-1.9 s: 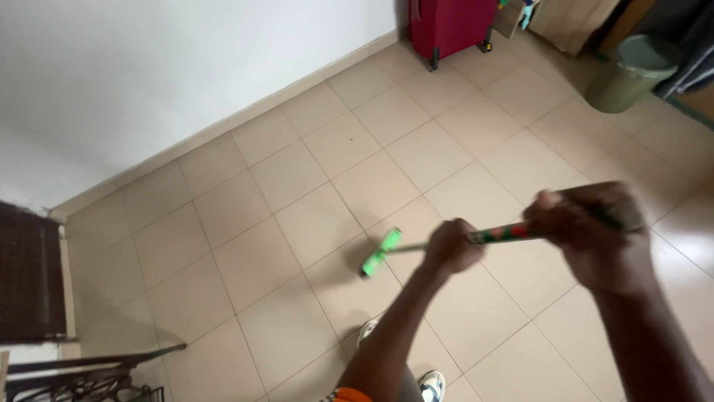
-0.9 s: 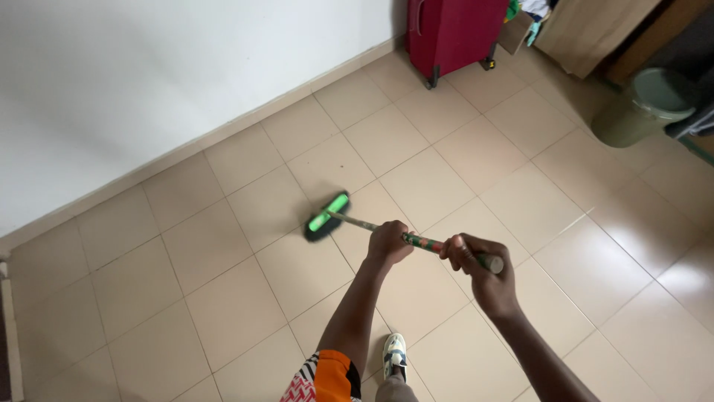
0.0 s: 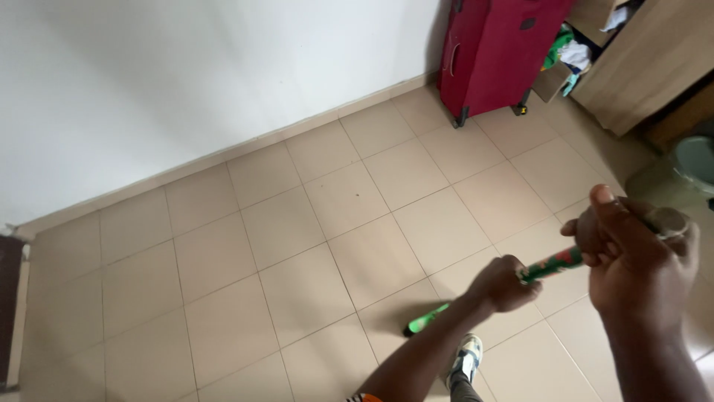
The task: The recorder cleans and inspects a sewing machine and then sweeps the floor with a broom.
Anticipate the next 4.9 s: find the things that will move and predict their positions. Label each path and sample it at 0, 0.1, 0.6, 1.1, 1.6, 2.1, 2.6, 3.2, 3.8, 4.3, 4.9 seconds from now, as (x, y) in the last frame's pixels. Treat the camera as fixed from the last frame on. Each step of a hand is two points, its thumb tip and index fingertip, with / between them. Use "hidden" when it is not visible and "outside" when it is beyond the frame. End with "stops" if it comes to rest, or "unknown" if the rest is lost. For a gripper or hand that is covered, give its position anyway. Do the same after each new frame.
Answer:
green broom with floral handle: (531, 272) (519, 259) (507, 212) (672, 226) (522, 193) (498, 125) (424, 121) (490, 132) (598, 121) (605, 110) (638, 29)
left hand: (536, 286)/(520, 291) (521, 274)/(508, 280) (548, 222)/(543, 235) outside (554, 207)/(548, 215) (541, 127)/(534, 142) (425, 142)/(422, 147) (540, 123)/(539, 128) (638, 140)/(634, 144) (641, 122)/(641, 128) (618, 58)/(609, 72)
right hand: (606, 193)/(608, 252) (594, 189)/(595, 239) (689, 190)/(680, 217) outside (674, 164)/(673, 179) (667, 11)/(667, 52) (470, 63)/(475, 90) (639, 39)/(633, 49) outside outside outside

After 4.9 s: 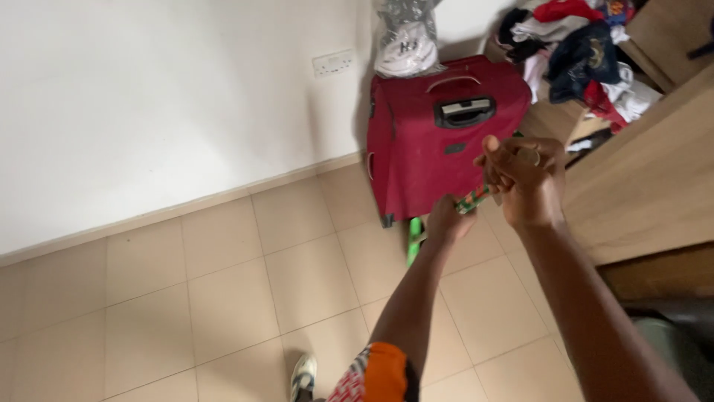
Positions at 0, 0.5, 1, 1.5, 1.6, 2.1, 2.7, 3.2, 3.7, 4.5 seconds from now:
green broom with floral handle: (465, 204) (340, 190) (251, 132) (144, 161) (154, 152) (232, 129) (124, 232) (131, 247) (124, 287) outside
left hand: (475, 208)/(467, 220) (407, 188)/(396, 188) (295, 136)/(294, 152) (218, 158)/(217, 159) (224, 153)/(221, 152) (273, 136)/(278, 141) (203, 221)/(195, 231) (209, 196)/(213, 205) (175, 282)/(175, 280) outside
right hand: (492, 137)/(503, 176) (457, 81)/(467, 117) (172, 73)/(193, 98) (182, 60)/(190, 96) (204, 60)/(208, 92) outside/(201, 47) (174, 190)/(187, 212) (55, 91)/(105, 128) (54, 264)/(64, 276) outside

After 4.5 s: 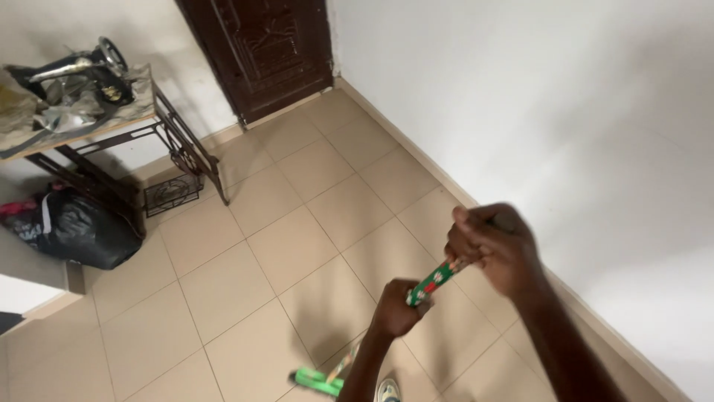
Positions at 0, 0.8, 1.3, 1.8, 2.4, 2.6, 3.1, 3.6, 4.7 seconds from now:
green broom with floral handle: (416, 296) (408, 189) (359, 214) (313, 142) (213, 151) (148, 231) (143, 199) (169, 85) outside
left hand: (434, 306)/(428, 304) (415, 195)/(410, 196) (359, 225)/(359, 231) (327, 168)/(331, 167) (254, 167)/(249, 185) (186, 244)/(181, 254) (188, 211)/(185, 217) (201, 94)/(199, 101) (188, 29)/(183, 36)
right hand: (467, 214)/(490, 256) (413, 194)/(442, 199) (369, 134)/(386, 144) (311, 174)/(317, 175) (181, 55)/(193, 69) (122, 170)/(130, 176) (57, 151)/(93, 161) (105, 52)/(127, 56) outside

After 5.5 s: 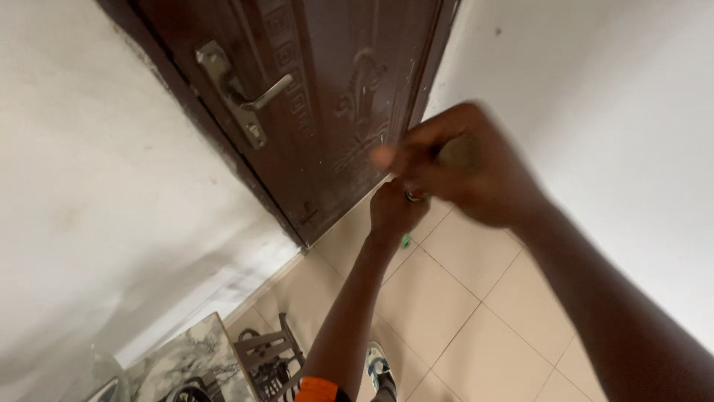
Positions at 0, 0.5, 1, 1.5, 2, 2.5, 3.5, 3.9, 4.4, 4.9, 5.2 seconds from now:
green broom with floral handle: (411, 195) (434, 298) (517, 337) (535, 389) (514, 327) outside outside outside outside outside outside
left hand: (416, 182)/(404, 184) (432, 286)/(415, 284) (511, 342)/(511, 313) (517, 364)/(494, 358) (551, 351)/(528, 346) outside outside outside outside outside outside
right hand: (387, 164)/(407, 187) (451, 271)/(468, 290) outside (623, 400)/outside outside outside unknown

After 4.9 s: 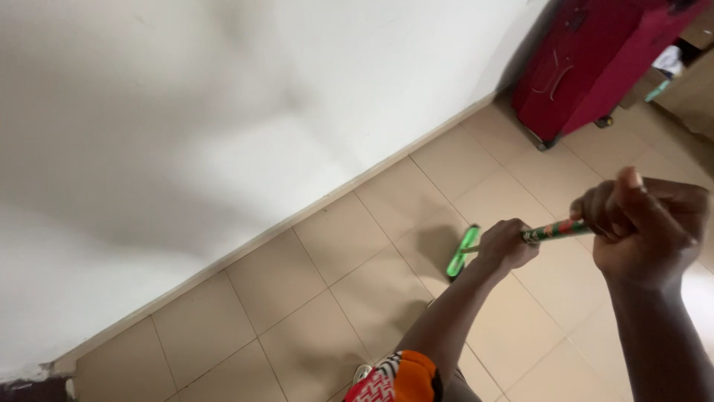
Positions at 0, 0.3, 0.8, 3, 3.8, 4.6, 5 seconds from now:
green broom with floral handle: (530, 236) (468, 207) (534, 119) (418, 160) (398, 176) (326, 222) (335, 226)
left hand: (532, 245)/(526, 255) (508, 208)/(501, 213) (566, 105)/(564, 110) (460, 141)/(460, 150) (447, 164)/(450, 168) (376, 211)/(372, 219) (365, 216)/(365, 239)
right hand: (634, 170)/(636, 235) (671, 105)/(676, 156) outside unknown

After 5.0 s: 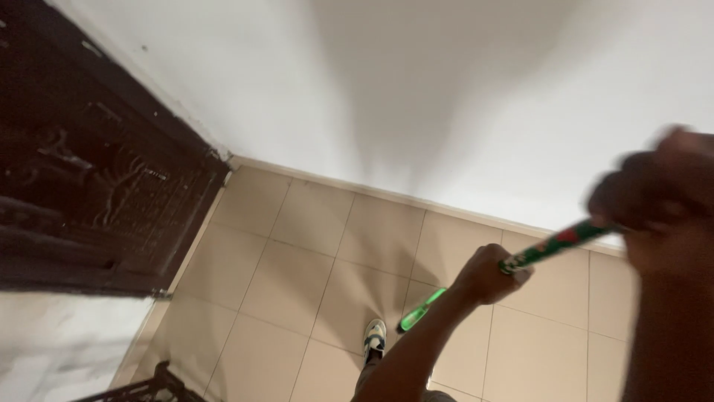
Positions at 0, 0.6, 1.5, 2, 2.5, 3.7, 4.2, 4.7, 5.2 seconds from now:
green broom with floral handle: (513, 265) (322, 278) (248, 268) (147, 329) (78, 245) (127, 195) (111, 128) (138, 152) (248, 160)
left hand: (523, 272)/(503, 289) (354, 258)/(345, 271) (289, 254)/(280, 256) (203, 304)/(199, 321) (86, 247)/(100, 241) (176, 177)/(172, 187) (181, 153)/(172, 164) (212, 160)/(205, 158) (305, 188)/(288, 198)
right hand: (627, 131)/(630, 198) (333, 274)/(340, 299) (197, 287)/(227, 301) (58, 269)/(108, 273) outside/(30, 268) outside/(17, 138) outside/(15, 26) (21, 131)/(74, 138) (178, 15)/(197, 49)

